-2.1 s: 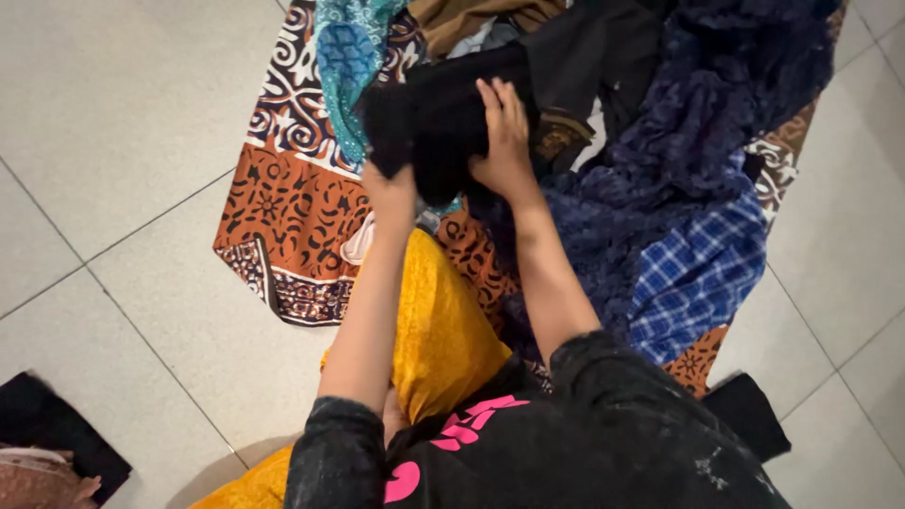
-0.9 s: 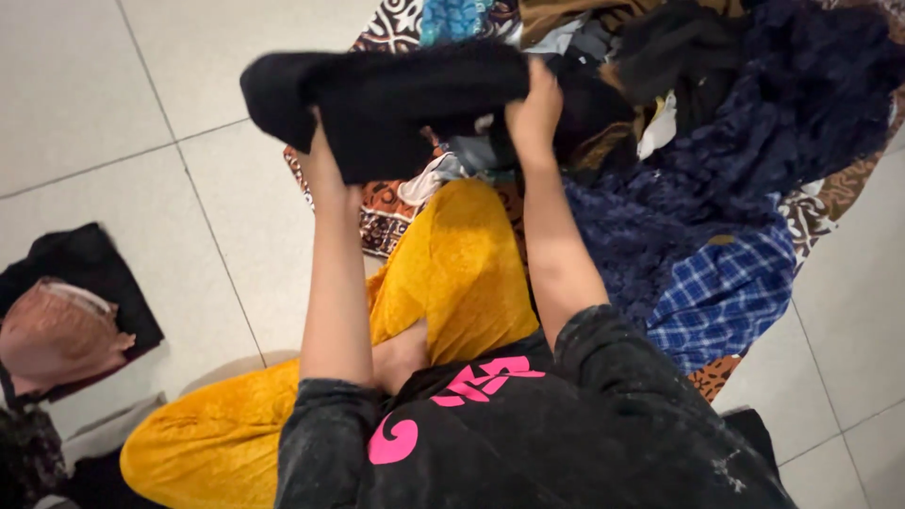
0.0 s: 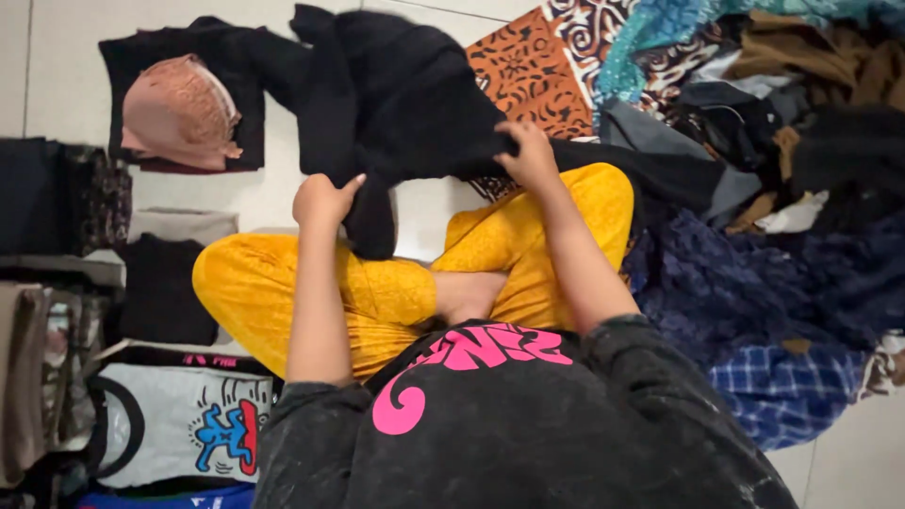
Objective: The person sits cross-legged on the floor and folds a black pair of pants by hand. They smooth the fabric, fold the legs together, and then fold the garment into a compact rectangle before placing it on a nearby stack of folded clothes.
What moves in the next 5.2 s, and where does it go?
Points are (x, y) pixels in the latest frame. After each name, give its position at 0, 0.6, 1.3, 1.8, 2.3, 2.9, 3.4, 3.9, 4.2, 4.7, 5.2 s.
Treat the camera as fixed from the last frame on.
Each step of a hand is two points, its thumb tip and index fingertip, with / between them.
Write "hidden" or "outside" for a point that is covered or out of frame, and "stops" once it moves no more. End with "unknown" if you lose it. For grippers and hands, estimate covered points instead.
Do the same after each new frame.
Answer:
black pants: (396, 110) (407, 140) (428, 125) (411, 135) (409, 131) (423, 126) (414, 101) (487, 89) (448, 131) (474, 129) (458, 108)
left hand: (362, 178)/(323, 181) (381, 160)/(348, 155) (299, 135)/(280, 133) (399, 181)/(369, 170) (381, 180)/(353, 179) (327, 100)/(326, 88) (140, 71)/(122, 57) (294, 111)/(275, 89) (413, 117)/(405, 84) (425, 137)/(417, 107) (338, 65)/(312, 43)
right hand: (503, 159)/(501, 132) (469, 146)/(494, 123) (574, 95)/(577, 91) (445, 176)/(446, 172) (442, 189)/(451, 182) (411, 177)/(420, 171) (548, 25)/(527, 3) outside (477, 151)/(492, 59) (523, 71)/(532, 57) (647, 27)/(668, 13)

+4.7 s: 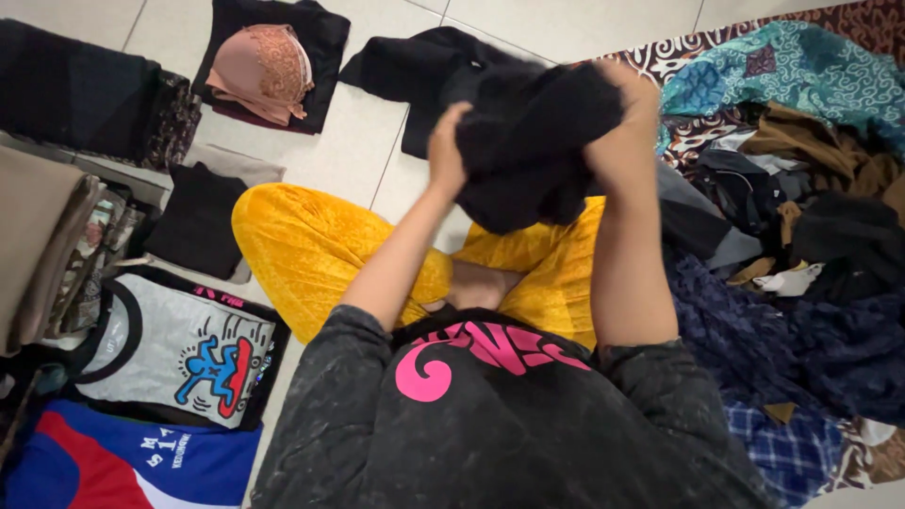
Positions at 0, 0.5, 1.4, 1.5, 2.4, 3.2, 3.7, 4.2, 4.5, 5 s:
black pants: (520, 134) (512, 110) (462, 190) (478, 162) (458, 162) (442, 149) (456, 150) (450, 150) (446, 151) (450, 158)
left hand: (467, 133)/(467, 102) (410, 39)/(389, 12) (558, 242)/(581, 208) (523, 214)/(534, 158) (399, 113)/(379, 99) (512, 209)/(507, 172) (454, 150)/(470, 150) (474, 164)/(481, 174) (503, 193)/(524, 187) (452, 193)/(475, 157)
right hand: (588, 86)/(599, 74) (712, 73)/(733, 64) (499, 133)/(500, 116) (507, 123)/(505, 105) (526, 205)/(518, 169) (516, 184)/(531, 182) (550, 157)/(551, 148) (498, 200)/(499, 198) (466, 220)/(469, 208) (541, 179)/(535, 158)

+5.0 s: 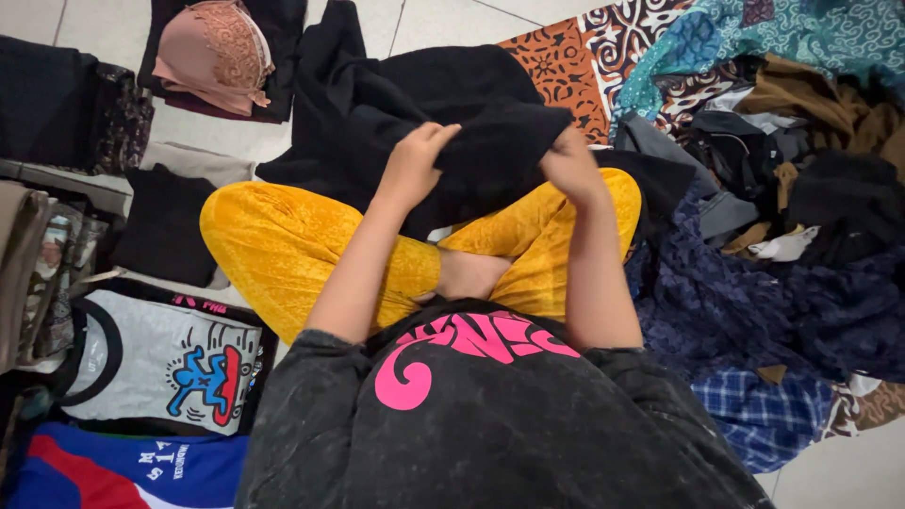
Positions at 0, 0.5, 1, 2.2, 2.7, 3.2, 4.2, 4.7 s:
black pants: (431, 127) (443, 136) (424, 126) (439, 122) (453, 124) (418, 130) (433, 124) (431, 135)
left hand: (436, 165)/(457, 126) (425, 145)/(434, 109) (465, 132)/(467, 142) (496, 199)/(495, 142) (490, 184)/(483, 129) (475, 123)/(478, 124) (474, 126)/(456, 121) (599, 438)/(629, 453)
right hand: (530, 145)/(522, 122) (585, 132)/(572, 137) (496, 152)/(518, 147) (519, 172)/(527, 137) (653, 106)/(654, 96) (530, 169)/(535, 161) (567, 134)/(561, 135) (590, 142)/(580, 143)

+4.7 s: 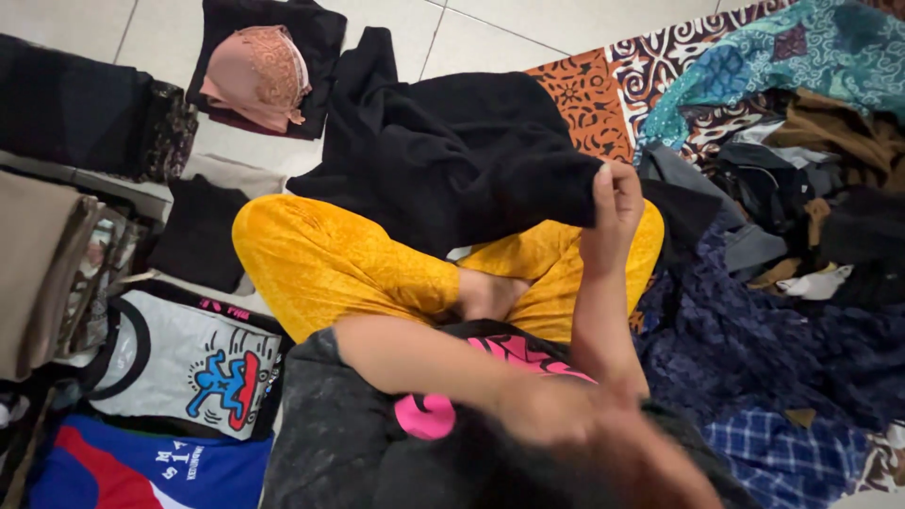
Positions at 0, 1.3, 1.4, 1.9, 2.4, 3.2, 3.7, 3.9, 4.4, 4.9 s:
black pants: (452, 156) (455, 137) (443, 136) (450, 157) (462, 156) (449, 137) (472, 117) (476, 114) (481, 105) (498, 152)
left hand: (607, 471)/(636, 489) (411, 139)/(383, 107) (403, 169)/(369, 124) (414, 157)/(395, 130) (422, 204)/(419, 181) (336, 36)/(337, 42) (366, 20)/(390, 14) (405, 21)/(426, 13) (398, 77)/(406, 49) (561, 256)/(552, 221)
right hand: (609, 172)/(599, 172) (619, 123)/(663, 81) (517, 137)/(538, 99) (568, 141)/(563, 130) (461, 213)/(463, 171) (583, 146)/(584, 133) (580, 96)/(591, 73) (495, 128)/(489, 102) (609, 50)/(615, 29) (467, 182)/(468, 171)

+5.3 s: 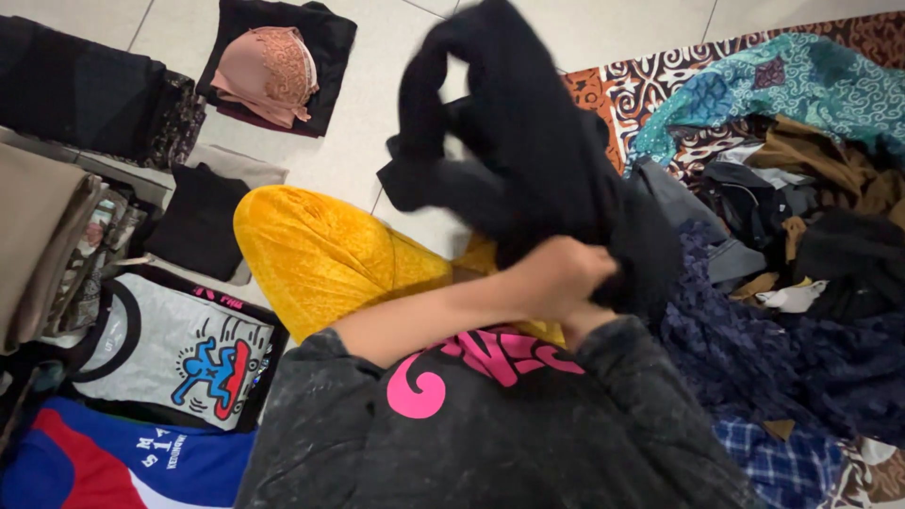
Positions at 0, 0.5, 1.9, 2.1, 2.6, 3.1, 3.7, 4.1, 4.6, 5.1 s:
black pants: (530, 163) (499, 142) (481, 141) (476, 140) (479, 143) (481, 147) (470, 161) (453, 174) (464, 161) (479, 142)
left hand: (601, 321)/(602, 284) (430, 94)/(419, 70) (375, 114)/(393, 103) (416, 117)/(432, 132) (464, 138)/(469, 147) (496, 166)/(496, 175) (510, 210)/(503, 190) (408, 165)/(413, 184) (323, 139)/(346, 149) (483, 153)/(470, 135)
right hand: (518, 130)/(521, 113) (484, 160)/(478, 134) (492, 190)/(501, 185) (498, 186)/(502, 182) (471, 206)/(471, 199) (472, 191)/(476, 197) (456, 196)/(457, 190) (447, 221)/(449, 209) (611, 153)/(615, 135) (487, 184)/(490, 175)

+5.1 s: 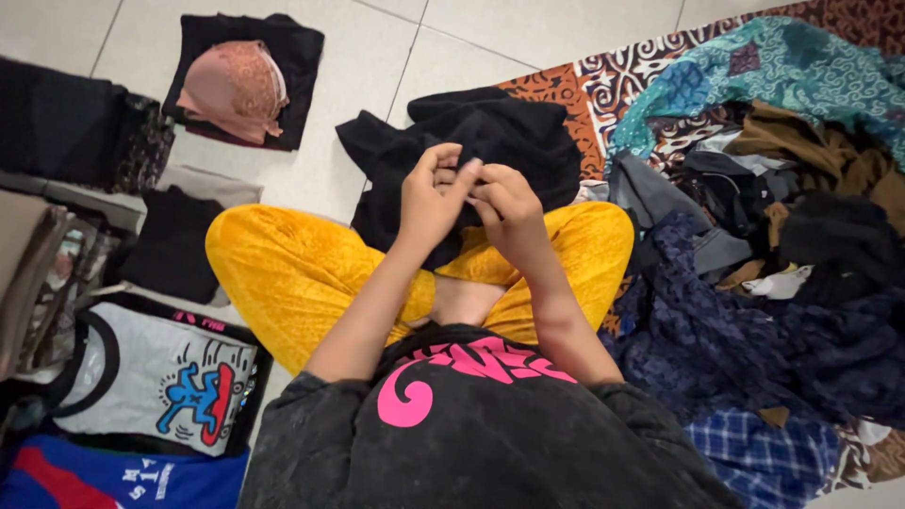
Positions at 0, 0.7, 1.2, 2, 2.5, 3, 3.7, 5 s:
left hand: (471, 166)/(458, 149) (438, 165)/(434, 157) (475, 207)/(465, 180) (455, 174)/(451, 173) (472, 225)/(476, 192) (374, 140)/(370, 136) (420, 155)/(426, 160) (496, 206)/(489, 191)
right hand: (475, 196)/(477, 187) (528, 159)/(529, 159) (509, 192)/(505, 186) (480, 211)/(489, 158) (488, 205)/(485, 173) (513, 195)/(506, 185) (480, 211)/(474, 189) (556, 184)/(537, 190)

